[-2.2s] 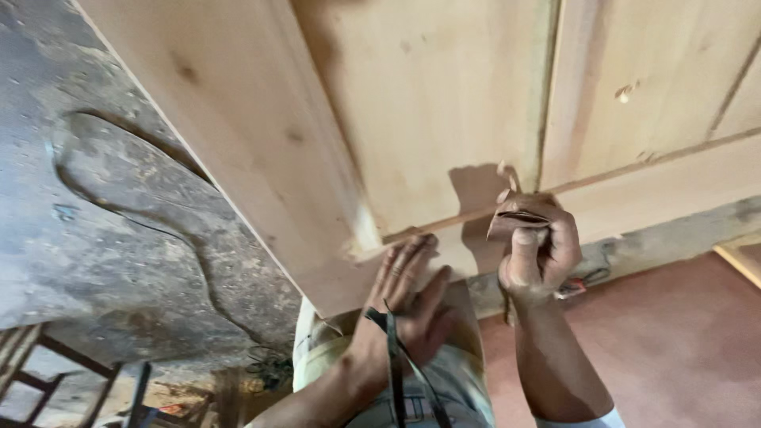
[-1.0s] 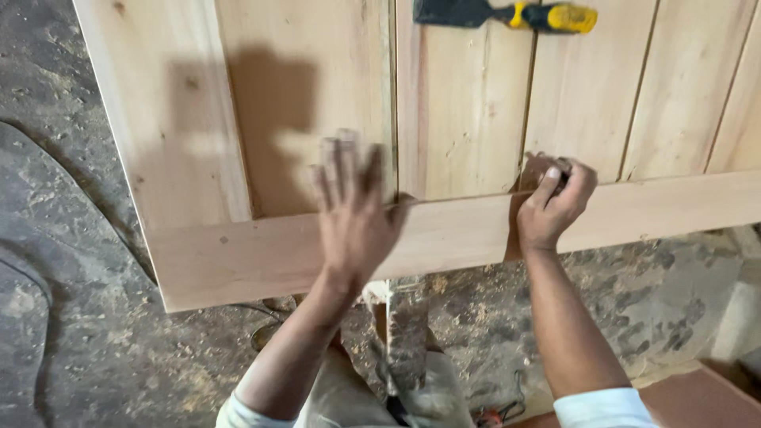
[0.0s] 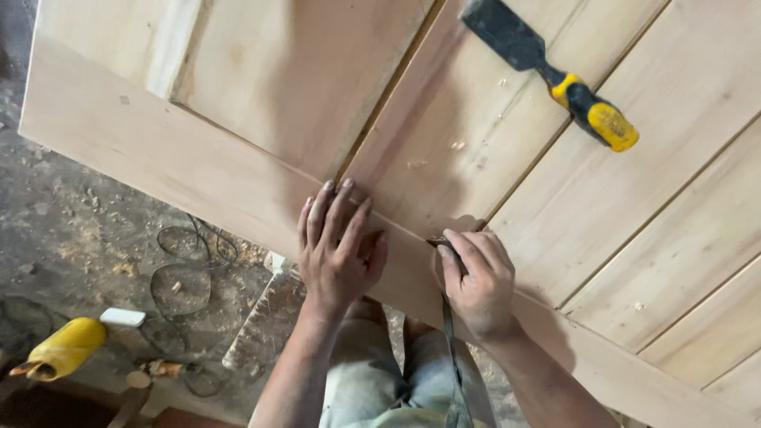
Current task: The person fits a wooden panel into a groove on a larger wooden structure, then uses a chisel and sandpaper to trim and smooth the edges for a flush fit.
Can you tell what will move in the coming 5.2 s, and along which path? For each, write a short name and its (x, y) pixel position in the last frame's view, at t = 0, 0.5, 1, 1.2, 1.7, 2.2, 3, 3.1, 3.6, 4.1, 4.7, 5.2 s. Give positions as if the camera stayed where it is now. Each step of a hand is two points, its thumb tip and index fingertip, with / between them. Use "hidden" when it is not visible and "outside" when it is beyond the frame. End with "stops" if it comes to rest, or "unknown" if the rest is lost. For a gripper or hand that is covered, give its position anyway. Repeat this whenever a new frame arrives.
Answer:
folded brown sandpaper: (445, 246) (425, 196) (390, 179) (360, 165) (396, 179) (380, 176) (397, 193) (368, 184) (369, 185) (363, 179) (416, 213) (433, 266)
left hand: (378, 231)/(368, 200) (319, 177)/(303, 141) (295, 164)/(281, 136) (294, 165)/(282, 136) (293, 160)/(279, 134) (292, 162)/(275, 138) (292, 168)/(276, 143) (292, 169)/(274, 144) (292, 168)/(273, 141) (293, 166)/(275, 139) (477, 358)/(556, 356) (398, 335)/(391, 301)
right hand: (445, 249)/(451, 234) (424, 195)/(424, 188) (389, 182)/(378, 162) (370, 169)/(360, 154) (379, 165)/(382, 161) (370, 172)/(368, 165) (384, 187)/(381, 177) (368, 179)/(362, 169) (381, 187)/(376, 178) (373, 180)/(368, 171) (411, 208)/(411, 202) (427, 258)/(428, 256)

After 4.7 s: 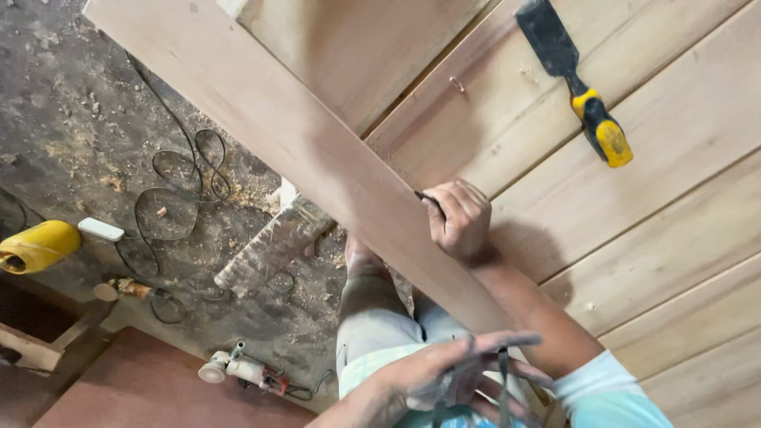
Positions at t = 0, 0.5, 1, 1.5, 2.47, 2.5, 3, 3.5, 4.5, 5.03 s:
folded brown sandpaper: (430, 202) (429, 254) hidden hidden (392, 177) (403, 184) (410, 184) (436, 210) (412, 189) (404, 176)
left hand: (455, 334)/(519, 349) (397, 297)/(394, 269) (373, 165)/(357, 138) (358, 163)/(347, 131) (353, 166)/(338, 129) (354, 166)/(338, 129) (348, 161)/(333, 131) stops
right hand: (427, 196)/(429, 191) (426, 246)/(427, 244) (405, 179)/(403, 173) (394, 173)/(389, 165) (400, 175)/(397, 170) (406, 180)/(403, 174) (398, 172)/(397, 165) (429, 199)/(429, 198) (409, 183)/(404, 176) (401, 172)/(401, 168)

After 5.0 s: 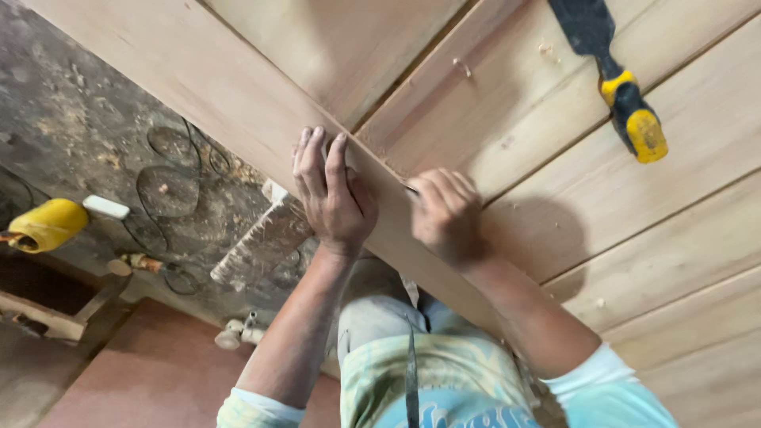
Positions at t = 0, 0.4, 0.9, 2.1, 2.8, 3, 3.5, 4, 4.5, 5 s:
folded brown sandpaper: (413, 191) (421, 203) (466, 242) (433, 223) (415, 213) (388, 193) (446, 239) (430, 222) (433, 222) (451, 232)
left hand: (347, 175)/(337, 139) (346, 175)/(336, 142) (343, 173)/(332, 140) (340, 174)/(325, 138) (337, 174)/(325, 139) (338, 175)/(326, 140) (347, 171)/(333, 140) (401, 207)/(382, 180) stops
right hand: (410, 186)/(409, 182) (408, 189)/(409, 183) (462, 235)/(459, 229) (426, 210)/(425, 206) (411, 206)/(405, 191) (401, 199)/(397, 188) (459, 245)/(460, 237) (446, 232)/(446, 227) (438, 224)/(436, 217) (447, 223)/(451, 216)

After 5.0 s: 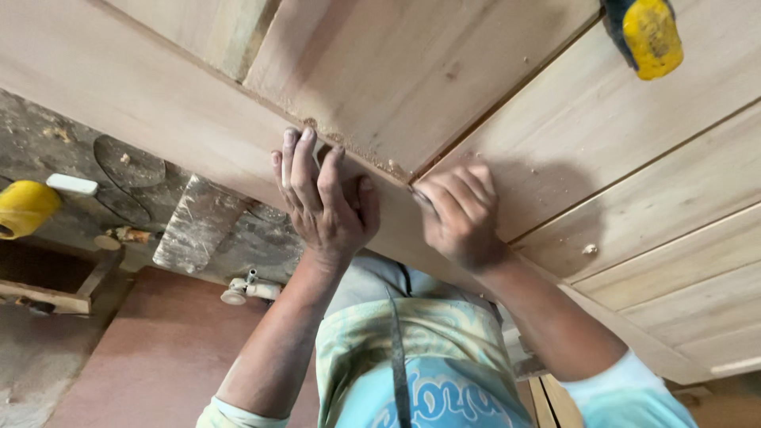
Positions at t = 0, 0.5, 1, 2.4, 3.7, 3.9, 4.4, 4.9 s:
folded brown sandpaper: (423, 201) (394, 183) (391, 180) (386, 181) (403, 186) (395, 183) (433, 208) (548, 185)
left hand: (358, 176)/(330, 146) (353, 176)/(326, 143) (355, 175)/(321, 142) (357, 171)/(325, 138) (358, 168)/(330, 135) (356, 164)/(331, 130) (354, 161)/(330, 127) (461, 238)/(455, 221)
right hand: (417, 191)/(421, 182) (391, 180)/(392, 172) (386, 177)/(389, 169) (393, 181)/(392, 173) (396, 178)/(390, 168) (398, 178)/(397, 169) (439, 204)/(434, 196) (547, 181)/(549, 177)

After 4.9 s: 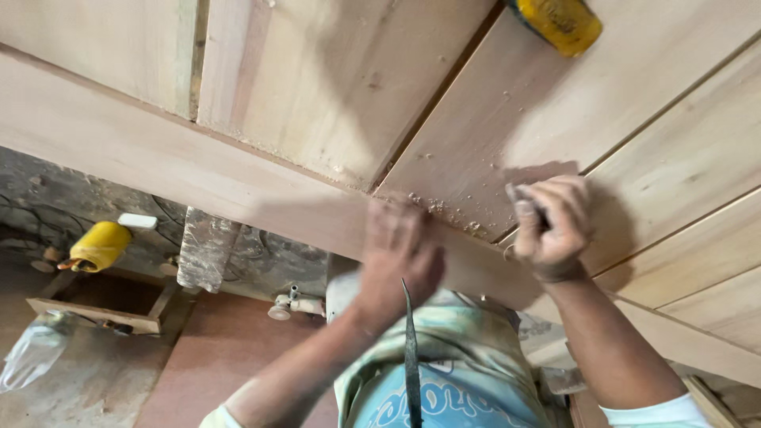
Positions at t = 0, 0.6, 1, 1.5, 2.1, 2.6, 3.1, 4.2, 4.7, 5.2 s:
folded brown sandpaper: (523, 200) (579, 160) (540, 149) (544, 150) (444, 259) (460, 249) (437, 247) (409, 245) (394, 237) (342, 217)
left hand: (440, 257)/(433, 240) (485, 292)/(491, 269) (478, 284)/(483, 262) (468, 261)/(469, 238) (312, 189)/(297, 181) (317, 187)/(305, 175) (311, 183)/(299, 172) (307, 186)/(296, 172) stops
right hand: (521, 196)/(524, 191) (575, 151)/(583, 138) (538, 130)/(545, 113) (537, 140)/(548, 128) (449, 253)/(449, 248) (457, 239)/(462, 238) (431, 235)/(428, 229) (412, 243)/(405, 229) (396, 238)/(384, 222) (367, 222)/(362, 216)

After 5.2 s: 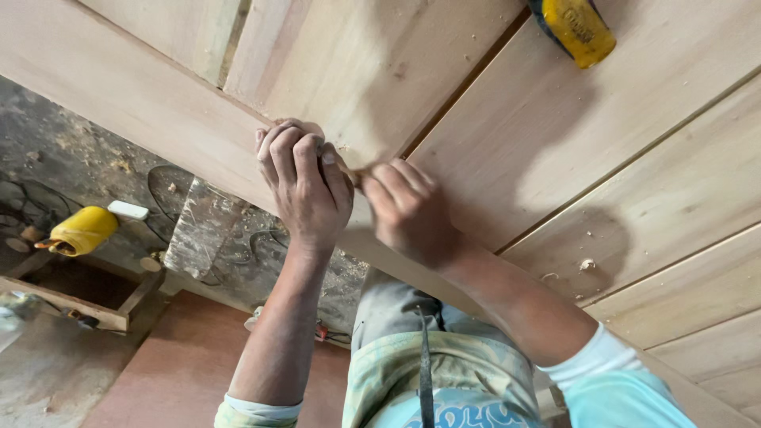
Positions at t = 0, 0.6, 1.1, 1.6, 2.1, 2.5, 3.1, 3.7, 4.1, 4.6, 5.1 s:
folded brown sandpaper: (358, 181) (384, 194) (447, 231) (459, 208) stops
chisel with yellow and black handle: (559, 15) (559, 15) (559, 15) outside (443, 225) (427, 225) (424, 227) (423, 226) (428, 227) stops
left hand: (323, 146)/(318, 132) (311, 149)/(312, 134) (314, 148)/(308, 128) (461, 289)/(470, 261) (435, 259)/(440, 238) (459, 240)/(447, 207) (457, 240)/(447, 204) (456, 245)/(446, 204) stops
right hand: (384, 189)/(378, 182) (387, 196)/(378, 180) (452, 237)/(451, 214) outside (465, 249)/(453, 212) (472, 254)/(463, 223) (473, 253)/(460, 222) (472, 256)/(459, 226) stops

